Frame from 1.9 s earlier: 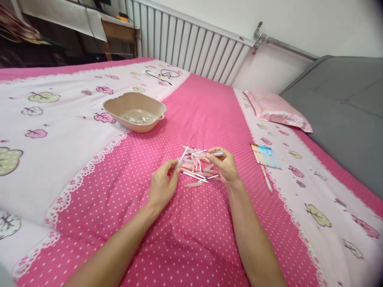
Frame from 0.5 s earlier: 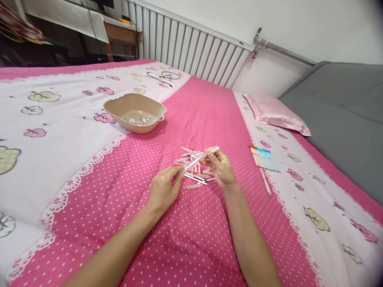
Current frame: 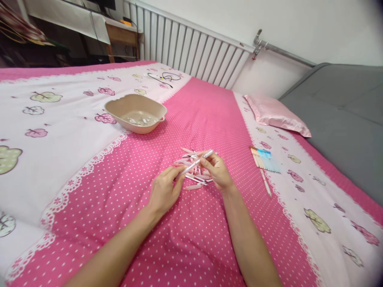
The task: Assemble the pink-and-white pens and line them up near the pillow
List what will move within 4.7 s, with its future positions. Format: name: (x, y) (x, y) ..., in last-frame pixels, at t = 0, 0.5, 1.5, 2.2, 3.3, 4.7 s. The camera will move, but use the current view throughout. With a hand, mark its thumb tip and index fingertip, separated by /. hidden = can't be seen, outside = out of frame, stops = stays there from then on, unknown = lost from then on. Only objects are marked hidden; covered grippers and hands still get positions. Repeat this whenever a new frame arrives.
left hand: (184, 175)/(188, 170) (183, 174)/(187, 168) (183, 175)/(187, 169) (190, 178)/(195, 178) (194, 181)/(196, 182) (197, 184)/(197, 183)
right hand: (201, 159)/(199, 156) (194, 165)/(194, 159) (193, 166)/(194, 161) (194, 168)/(194, 161) (194, 168)/(192, 152) (192, 170)/(191, 153)

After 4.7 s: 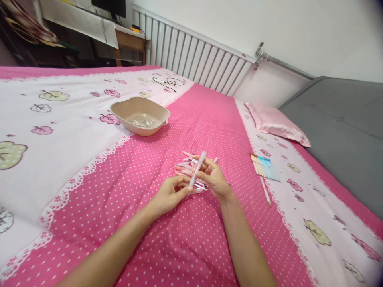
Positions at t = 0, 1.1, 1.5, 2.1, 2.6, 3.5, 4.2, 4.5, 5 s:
pale pink pen barrel: (201, 159) (203, 162) (196, 157) (201, 159) (196, 158) (198, 160) (196, 165) (195, 163) (193, 163)
left hand: (198, 188)/(198, 187) (198, 190)/(198, 189) (196, 184)/(198, 186) (197, 187)/(198, 187) (195, 186)/(198, 188) (195, 187)/(198, 190) (198, 192)/(186, 192) (197, 191)/(185, 192) (194, 190)/(183, 191)
right hand: (194, 174)/(193, 157) (193, 178)/(190, 161) (198, 170)/(193, 154) (195, 175)/(191, 158) (194, 175)/(189, 160) (194, 176)/(190, 162) (191, 181)/(185, 166) (190, 181)/(184, 167) (186, 180)/(183, 167)

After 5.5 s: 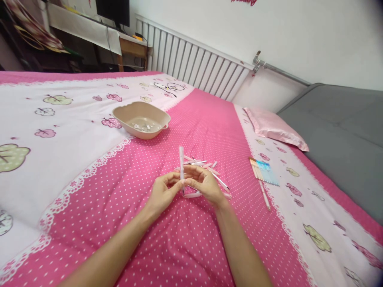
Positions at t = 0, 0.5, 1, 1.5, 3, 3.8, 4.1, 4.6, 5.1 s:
pink-and-white pen with refill: (182, 175) (177, 170) (184, 168) (220, 162) (270, 195) stops
pale pink pen barrel: (181, 155) (169, 152) (177, 147) (224, 145) (267, 184) stops
left hand: (188, 181)/(188, 180) (181, 175)/(185, 173) (179, 173)/(184, 172) (178, 176)/(172, 168) (180, 180)/(173, 173) stops
right hand: (185, 182)/(183, 168) (182, 184)/(179, 178) (186, 178)/(183, 174) (218, 167)/(217, 164) (268, 201)/(266, 202) (270, 202)/(270, 204) (269, 204)/(270, 206) stops

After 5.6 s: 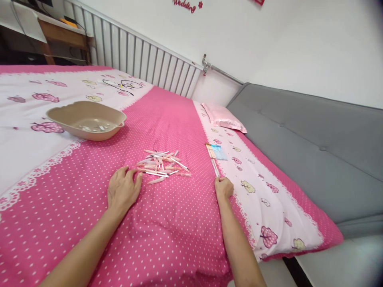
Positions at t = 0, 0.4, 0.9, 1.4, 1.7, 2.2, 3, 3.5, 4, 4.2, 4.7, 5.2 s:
left hand: (141, 174)/(136, 171) (141, 175)/(135, 171) (141, 175)/(135, 171) (141, 174)/(135, 171) (141, 174)/(135, 171) (141, 174)/(135, 171) (141, 176)/(137, 173) (139, 179)/(137, 174) (140, 179)/(137, 171) (144, 179)/(140, 169) (150, 182)/(145, 170) (150, 183)/(145, 171)
right hand: (218, 177)/(219, 180) (219, 176)/(221, 179) (221, 179)/(220, 178) (222, 179)/(221, 179) (221, 178)/(220, 178) (221, 178)/(221, 179) (227, 181)/(228, 177) (192, 162)/(196, 156) (150, 157)/(156, 151) (149, 164)/(152, 154) (156, 158)/(153, 157) (174, 155)/(174, 151)

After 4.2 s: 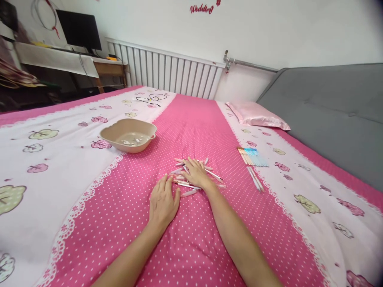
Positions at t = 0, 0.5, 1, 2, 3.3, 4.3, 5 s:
white pen refill: hidden hidden hidden hidden hidden (201, 169) (200, 156)
pile of pink-and-white pen parts: (194, 175) (195, 175) (192, 175) (190, 176) (187, 176) (183, 176) (183, 176)
left hand: (178, 188)/(173, 178) (184, 191)/(178, 178) (184, 192)/(178, 179) (186, 194)/(179, 181) (179, 189)/(171, 174) (163, 182)/(164, 183) (166, 181)/(169, 183)
right hand: (181, 172)/(182, 161) (187, 166)/(183, 164) (204, 161)/(203, 156) (187, 167)/(186, 164) (188, 162)/(182, 166) (206, 172)/(208, 171) (198, 159)/(201, 150)

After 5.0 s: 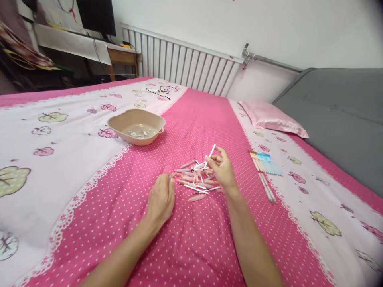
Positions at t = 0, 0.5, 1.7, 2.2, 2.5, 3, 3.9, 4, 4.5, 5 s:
white pen refill: (210, 155) (205, 157) (191, 165) (179, 171) (177, 169) (175, 169) (175, 168) (175, 168) (178, 169) (184, 172)
translucent pink pen barrel: hidden hidden hidden hidden hidden (209, 168) (204, 155) (202, 155) (213, 161) (213, 156)
left hand: (171, 179)/(174, 181) (180, 182)/(181, 176) (181, 184)/(183, 178) (178, 181)/(181, 177) (177, 180)/(179, 177) (176, 179)/(178, 179) (176, 179)/(177, 181) (176, 179)/(177, 181) (178, 180)/(180, 177) (182, 184)/(183, 182)
right hand: (209, 159)/(211, 149) (204, 158)/(216, 138) (192, 165)/(198, 145) (191, 165)/(189, 151) (215, 160)/(213, 154) (212, 170)/(210, 167) (203, 163)/(205, 156) (203, 162)/(204, 156) (205, 162)/(208, 160) (210, 160)/(209, 156)

